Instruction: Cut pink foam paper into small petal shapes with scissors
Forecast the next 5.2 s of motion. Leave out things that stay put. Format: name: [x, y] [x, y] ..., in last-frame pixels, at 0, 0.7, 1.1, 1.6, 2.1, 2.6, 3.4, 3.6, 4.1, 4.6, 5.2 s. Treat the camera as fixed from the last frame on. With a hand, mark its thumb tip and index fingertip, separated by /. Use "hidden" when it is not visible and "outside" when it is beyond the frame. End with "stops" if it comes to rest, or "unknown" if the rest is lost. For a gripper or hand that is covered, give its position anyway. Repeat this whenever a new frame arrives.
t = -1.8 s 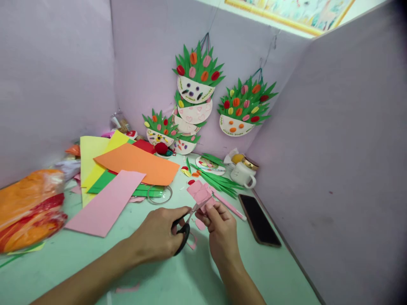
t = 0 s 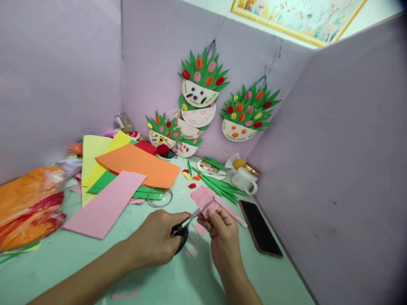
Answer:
black-handled scissors: [186, 225] [185, 224] [185, 225] [180, 224] [177, 213] [181, 218] [191, 232] [191, 231] [191, 231] [190, 228] [191, 227]
pink foam petal piece: [208, 206] [208, 205] [208, 206] [212, 207] [193, 217] [209, 213] [212, 213] [213, 213] [212, 212] [215, 211] [215, 209]
square pink foam offcut: [198, 195] [198, 195] [198, 194] [182, 206] stops
left hand: [178, 235]/[180, 238] [175, 236]/[180, 238] [180, 239]/[185, 243] [193, 229]/[192, 222] [191, 224]/[184, 204] [189, 230]/[190, 210] [186, 243]/[192, 241] [187, 242]/[194, 240] [187, 241]/[195, 240] [183, 240]/[195, 227] [183, 239]/[195, 233]
right hand: [210, 208]/[211, 215] [210, 208]/[210, 215] [209, 207]/[209, 215] [212, 205]/[213, 213] [193, 218]/[193, 224] [201, 214]/[200, 218] [208, 211]/[208, 211] [208, 211]/[208, 212] [207, 211]/[208, 211] [210, 210]/[207, 210] [211, 209]/[209, 209]

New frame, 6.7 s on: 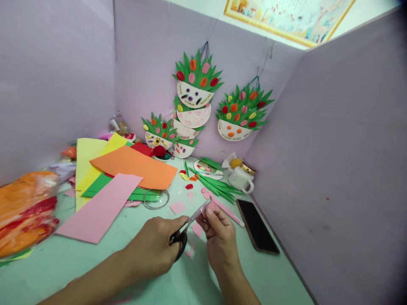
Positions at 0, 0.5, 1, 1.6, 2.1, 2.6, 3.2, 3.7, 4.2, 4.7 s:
left hand: [177, 240]/[188, 239] [178, 242]/[186, 242] [177, 240]/[186, 237] [176, 240]/[185, 238] [177, 239]/[187, 238] [176, 239]/[185, 237] [177, 236]/[185, 236] [176, 233]/[186, 230] [177, 234]/[185, 233] [179, 234]/[186, 235]
right hand: [208, 208]/[209, 211] [206, 210]/[206, 213] [203, 211]/[202, 213] [203, 211]/[203, 215] [203, 210]/[204, 214] [201, 212]/[201, 216] [202, 211]/[202, 215] [203, 209]/[201, 215] [205, 209]/[204, 214] [206, 209]/[205, 213]

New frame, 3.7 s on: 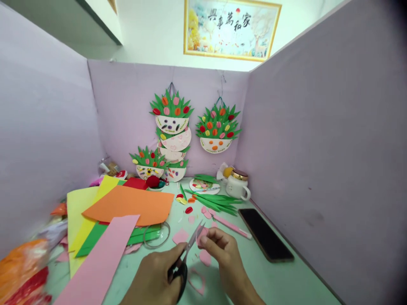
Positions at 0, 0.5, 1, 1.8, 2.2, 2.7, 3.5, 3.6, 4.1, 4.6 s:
left hand: [180, 270]/[190, 264] [181, 271]/[190, 266] [184, 270]/[192, 269] [181, 271]/[187, 270] [181, 269]/[187, 269] [181, 271]/[186, 275] stops
right hand: [200, 235]/[201, 241] [202, 235]/[204, 239] [202, 234]/[204, 238] [203, 234]/[203, 236] [203, 235]/[204, 237] [204, 234]/[205, 237] [206, 232]/[207, 234] [206, 231]/[207, 233] [204, 234]/[205, 237] [203, 235]/[204, 238]

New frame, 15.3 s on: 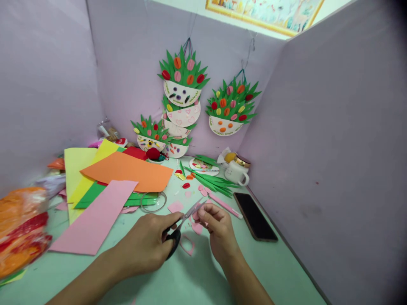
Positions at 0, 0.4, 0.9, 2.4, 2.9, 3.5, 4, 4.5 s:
black-handled scissors: [180, 225] [180, 224] [179, 224] [177, 225] [164, 202] [172, 213] [182, 226] [182, 226]
left hand: [170, 237]/[181, 235] [170, 238]/[178, 237] [169, 238]/[177, 240] [169, 237]/[172, 243] [169, 214]/[169, 211] [174, 224]/[178, 215] [178, 237]/[187, 224] [175, 238]/[187, 226]
right hand: [198, 210]/[199, 214] [197, 211]/[197, 215] [197, 211]/[197, 214] [200, 208]/[201, 212] [202, 206]/[203, 208] [202, 204]/[205, 206] [198, 208]/[199, 211] [195, 210]/[198, 212]

